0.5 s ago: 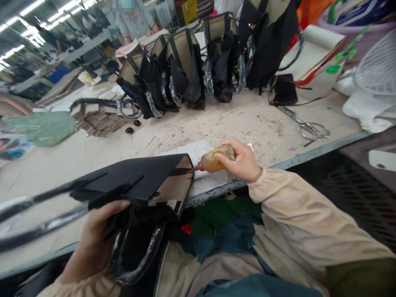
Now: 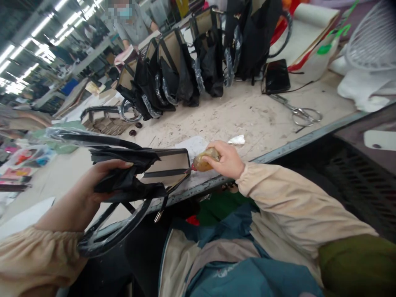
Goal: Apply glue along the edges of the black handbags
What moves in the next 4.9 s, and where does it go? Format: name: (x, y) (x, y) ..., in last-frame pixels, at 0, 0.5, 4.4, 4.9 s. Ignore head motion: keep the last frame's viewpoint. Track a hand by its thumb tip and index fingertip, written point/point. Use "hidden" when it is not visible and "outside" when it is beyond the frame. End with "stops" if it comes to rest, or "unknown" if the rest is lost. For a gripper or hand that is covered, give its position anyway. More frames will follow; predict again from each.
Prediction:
black handbag with beige side panels: (141, 173) (152, 160) (172, 136) (175, 135)
amber glue bottle with red nozzle: (206, 160) (209, 158) (223, 139) (221, 136)
left hand: (130, 169)/(135, 166) (144, 152)/(148, 151) (169, 120)/(170, 122) (171, 115)/(171, 118)
right hand: (202, 158)/(206, 152) (204, 156)/(208, 151) (220, 140)/(223, 135) (220, 139)/(220, 134)

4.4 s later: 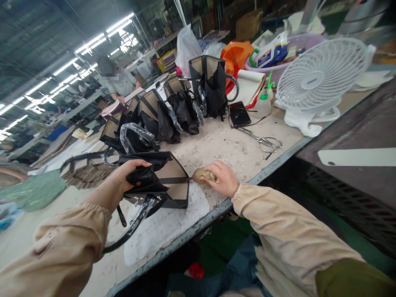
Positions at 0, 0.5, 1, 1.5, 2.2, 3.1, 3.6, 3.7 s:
amber glue bottle with red nozzle: (204, 177) (201, 173) (202, 177) (201, 176) (198, 172) (198, 165) (197, 157) (197, 158)
left hand: (150, 166)/(151, 168) (153, 161)/(152, 163) (154, 159)/(154, 161) (156, 158)/(155, 160) stops
right hand: (201, 178)/(203, 173) (201, 176)/(201, 172) (200, 177)/(200, 172) (203, 178)/(199, 174) (205, 174)/(197, 171) (206, 167)/(198, 163) (205, 159)/(197, 155) (205, 160)/(197, 155)

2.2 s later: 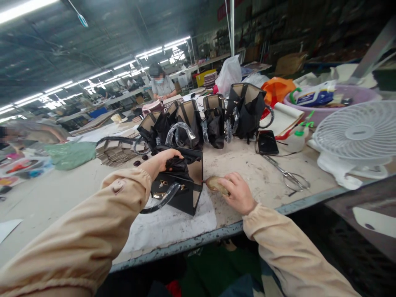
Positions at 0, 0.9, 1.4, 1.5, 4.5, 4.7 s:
amber glue bottle with red nozzle: (217, 185) (219, 178) (221, 170) (221, 171) (230, 160) (231, 162)
right hand: (223, 188)/(217, 183) (226, 183)/(220, 176) (228, 174)/(222, 168) (228, 175)/(222, 169) (233, 158)/(235, 156) (233, 158)/(235, 156)

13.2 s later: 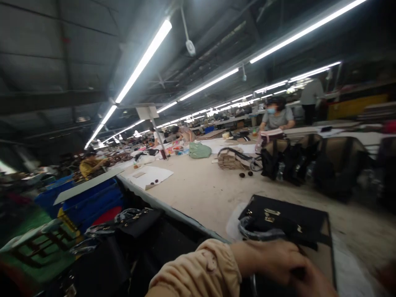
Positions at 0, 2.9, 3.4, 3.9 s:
black handbag with beige side panels: (288, 235) hidden hidden (264, 210)

